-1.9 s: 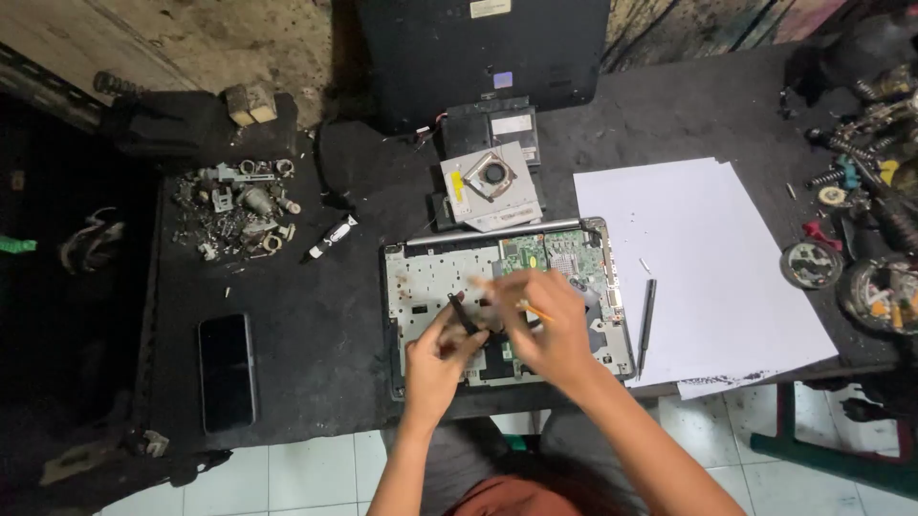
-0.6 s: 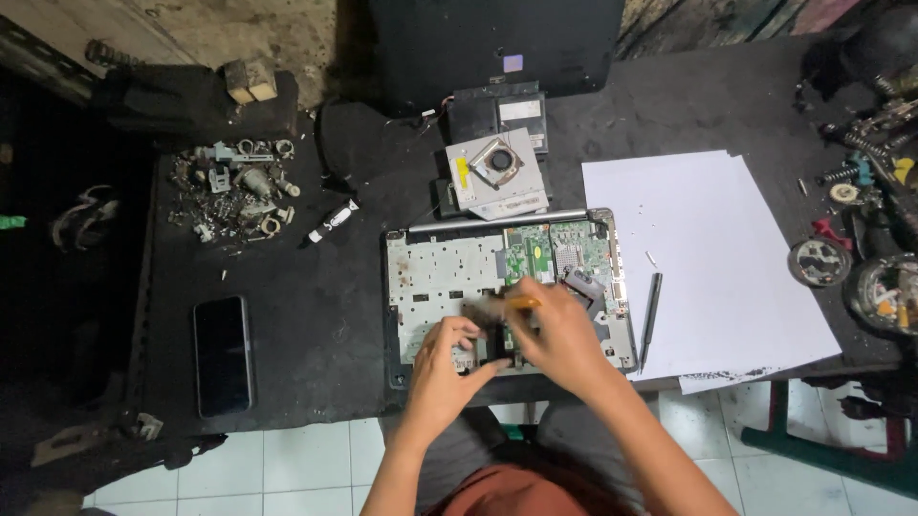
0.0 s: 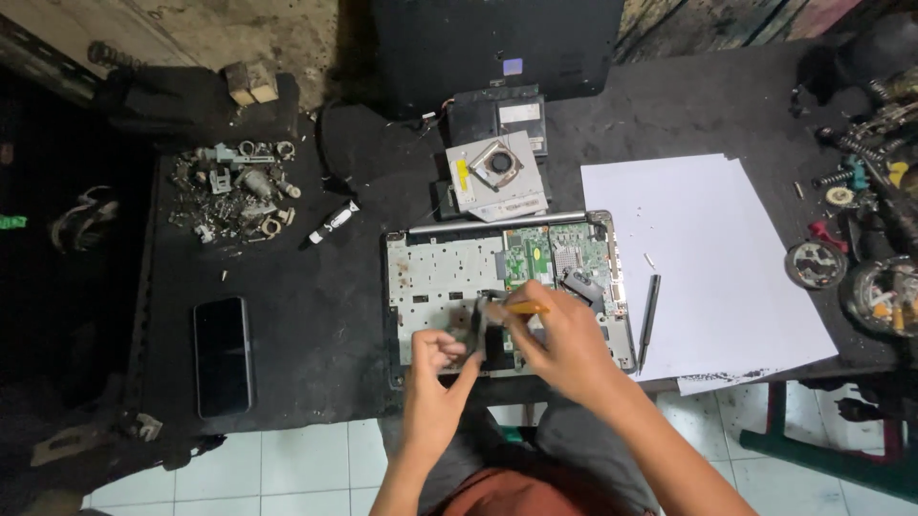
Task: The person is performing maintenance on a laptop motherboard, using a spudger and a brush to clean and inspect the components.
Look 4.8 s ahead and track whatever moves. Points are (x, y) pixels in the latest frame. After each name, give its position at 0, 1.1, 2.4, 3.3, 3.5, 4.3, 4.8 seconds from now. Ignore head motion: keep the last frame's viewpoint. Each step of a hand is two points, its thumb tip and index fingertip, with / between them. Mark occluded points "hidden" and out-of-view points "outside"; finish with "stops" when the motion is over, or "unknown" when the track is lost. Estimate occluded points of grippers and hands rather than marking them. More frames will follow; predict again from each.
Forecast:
orange-handled brush: (522, 308) (565, 314) (577, 265) (602, 316) (594, 310) (600, 311) (591, 341)
black L-shaped speaker piece: (475, 324) (477, 296) (450, 278) (442, 279) stops
small black speaker with red wires: (581, 288) hidden (571, 284) (520, 325) (521, 329) (526, 303) (522, 300)
left hand: (476, 358)/(454, 347) (491, 352)/(476, 338) (453, 330)/(439, 297) (516, 341)/(520, 355) (519, 350)/(526, 357) (504, 335)/(513, 339) (495, 328)/(502, 345)
right hand: (507, 314)/(513, 316) (541, 305)/(537, 302) (559, 281)/(593, 287) (606, 314)/(596, 332) (595, 313)/(594, 310) (611, 304)/(593, 336) (608, 343)/(588, 348)

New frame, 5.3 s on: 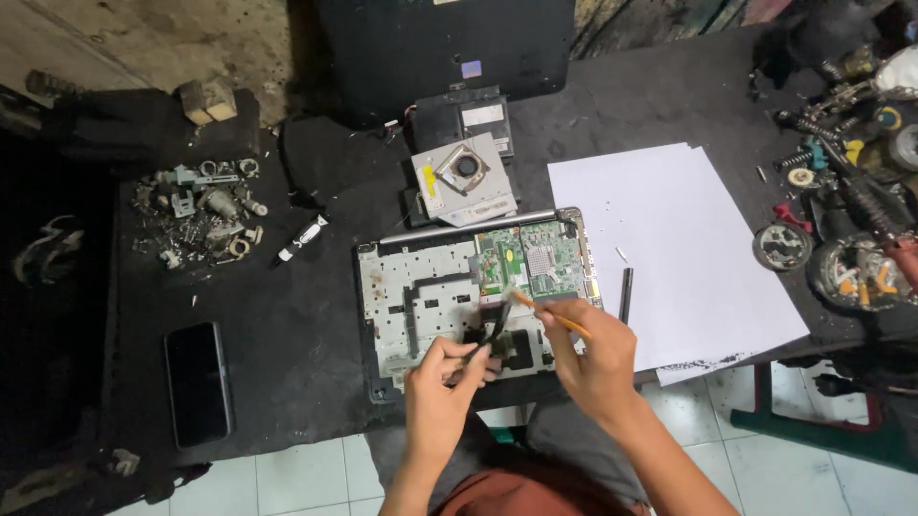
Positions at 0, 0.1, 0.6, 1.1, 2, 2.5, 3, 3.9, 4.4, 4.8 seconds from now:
orange-handled brush: (551, 315) (525, 341) (527, 318) (554, 332) (681, 295) (685, 293) (686, 295) (697, 293) (530, 262) (484, 239)
black L-shaped speaker piece: (412, 292) (412, 292) (412, 292) (412, 292) (423, 287) (411, 283) (424, 93) (428, 135) stops
small black speaker with red wires: (496, 325) (492, 335) (482, 345) (470, 334) (449, 308) (438, 300) (437, 95) (396, 129) stops
left hand: (488, 358)/(474, 362) (489, 360)/(475, 366) (481, 363)/(469, 367) (473, 353)/(461, 353) (445, 319)/(444, 282) (431, 293)/(432, 287) (454, 99)/(435, 98) (473, 254)/(473, 225) (470, 329)/(456, 281) (435, 316)/(435, 279)
right hand: (547, 315)/(549, 311) (518, 339)/(524, 340) (526, 318)/(532, 326) (559, 322)/(556, 339) (701, 286)/(687, 296) (701, 286)/(685, 296) (701, 287)/(685, 299) (709, 298)/(698, 287) (526, 263)/(525, 271) (496, 237)/(492, 245)

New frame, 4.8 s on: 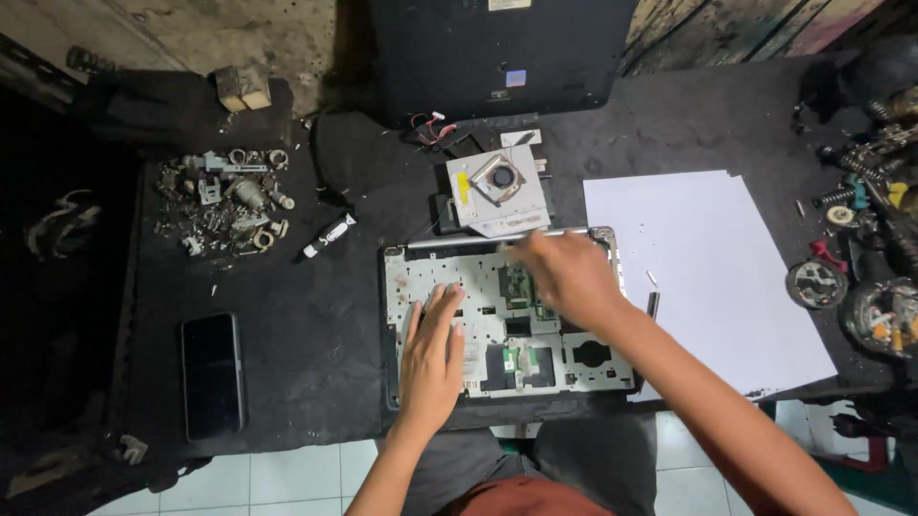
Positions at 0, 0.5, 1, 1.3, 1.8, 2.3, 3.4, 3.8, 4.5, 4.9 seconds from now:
orange-handled brush: (516, 254) (451, 357) (388, 307) (404, 268) (445, 263) (359, 319) (514, 358) (513, 427) (518, 401) (619, 388)
left hand: (461, 328)/(463, 291) (417, 357)/(412, 330) (412, 400)/(343, 342) (411, 405)/(391, 345) (414, 403)/(394, 340) (368, 378)/(358, 343) (446, 328)/(434, 284) (447, 328)/(435, 284) (447, 328)/(437, 283) (500, 354)/(493, 303)
right hand: (528, 253)/(525, 261) (484, 356)/(439, 365) (418, 319)/(388, 321) (433, 273)/(403, 272) (482, 268)/(442, 270) (380, 320)/(354, 326) (542, 377)/(514, 374) (530, 425)/(507, 434) (514, 397)/(512, 410) (619, 355)/(599, 387)

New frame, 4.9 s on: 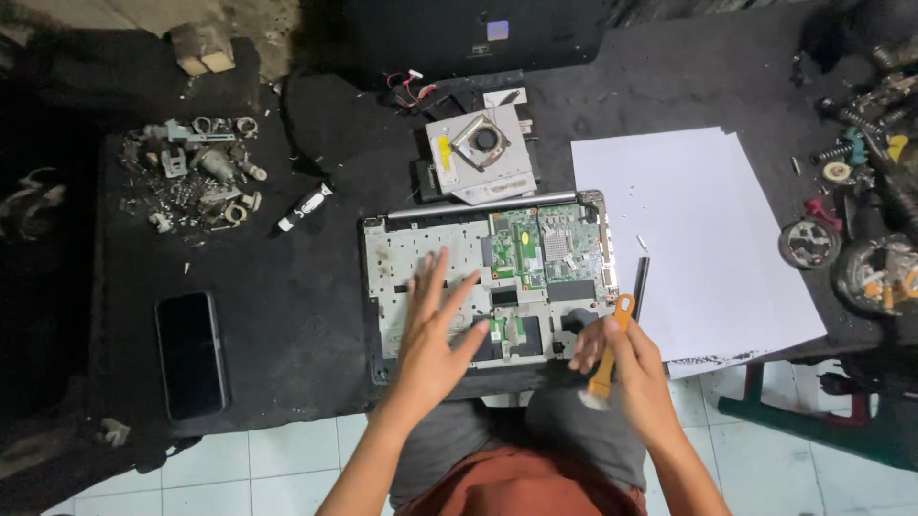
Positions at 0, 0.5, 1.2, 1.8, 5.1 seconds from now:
orange-handled brush: (608, 353) (555, 361) (540, 325) (538, 288) (652, 316)
right hand: (609, 319)/(588, 352) (541, 346)/(539, 327) (536, 322)/(542, 326) (534, 292)/(539, 294) (654, 313)/(651, 322)

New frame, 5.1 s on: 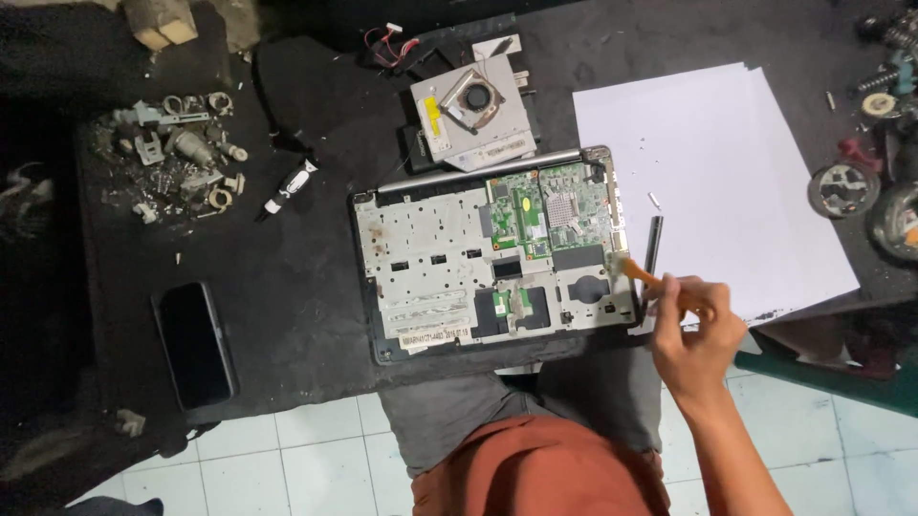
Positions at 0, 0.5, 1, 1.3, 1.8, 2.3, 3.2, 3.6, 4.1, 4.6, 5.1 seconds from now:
orange-handled brush: (660, 287) (661, 291) (633, 296) (630, 296) (654, 159) (627, 263) (729, 220) stops
thin black screwdriver: (650, 262) (650, 262) (650, 262) (650, 262) (650, 262) (650, 262) (650, 262) (690, 236) (649, 194) (613, 220) (600, 222)
right hand: (662, 282)/(659, 292) (662, 283)/(661, 296) (642, 290)/(647, 302) (638, 292)/(646, 310) (671, 146)/(676, 164) (643, 262)/(657, 279) (655, 258)/(679, 274) (692, 241)/(688, 262) (629, 212)/(703, 160) (605, 231)/(623, 201) (601, 232)/(623, 210)

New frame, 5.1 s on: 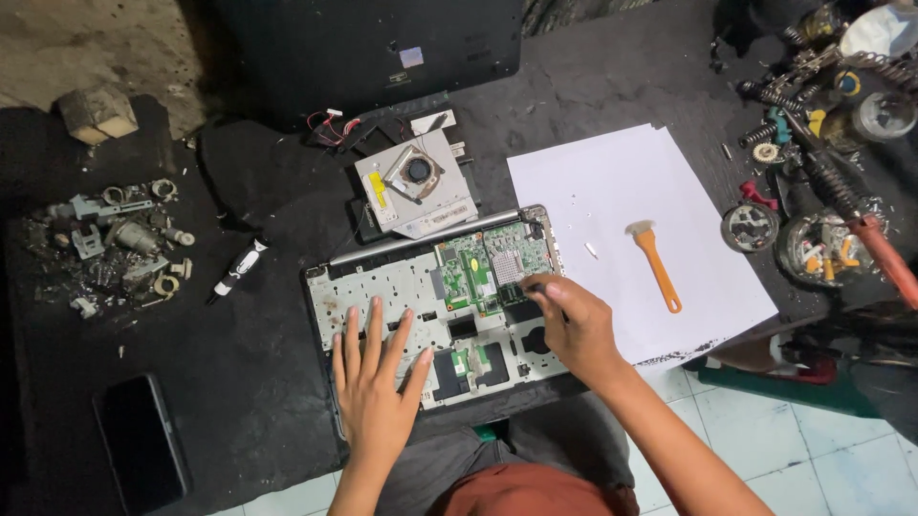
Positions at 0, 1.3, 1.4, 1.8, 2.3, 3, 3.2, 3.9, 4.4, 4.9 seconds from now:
thin black screwdriver: (538, 288) (543, 296) (541, 293) (546, 287) (553, 290) (647, 305) (675, 325) (809, 364) (609, 270) (517, 243)
left hand: (429, 355)/(411, 310) (428, 357)/(410, 313) (428, 356)/(410, 313) (428, 356)/(410, 314) (431, 361)/(401, 313) (478, 350)/(475, 325) (545, 338)/(550, 325) (597, 252)/(591, 232) (516, 344)/(502, 286) (514, 344)/(499, 292)
right hand: (541, 296)/(551, 283) (535, 293)/(560, 272) (541, 290)/(558, 268) (544, 290)/(567, 262) (547, 291)/(573, 264) (587, 292)/(668, 262) (613, 311)/(711, 274) (705, 349)/(818, 328) (556, 270)/(620, 237) (507, 246)/(536, 215)

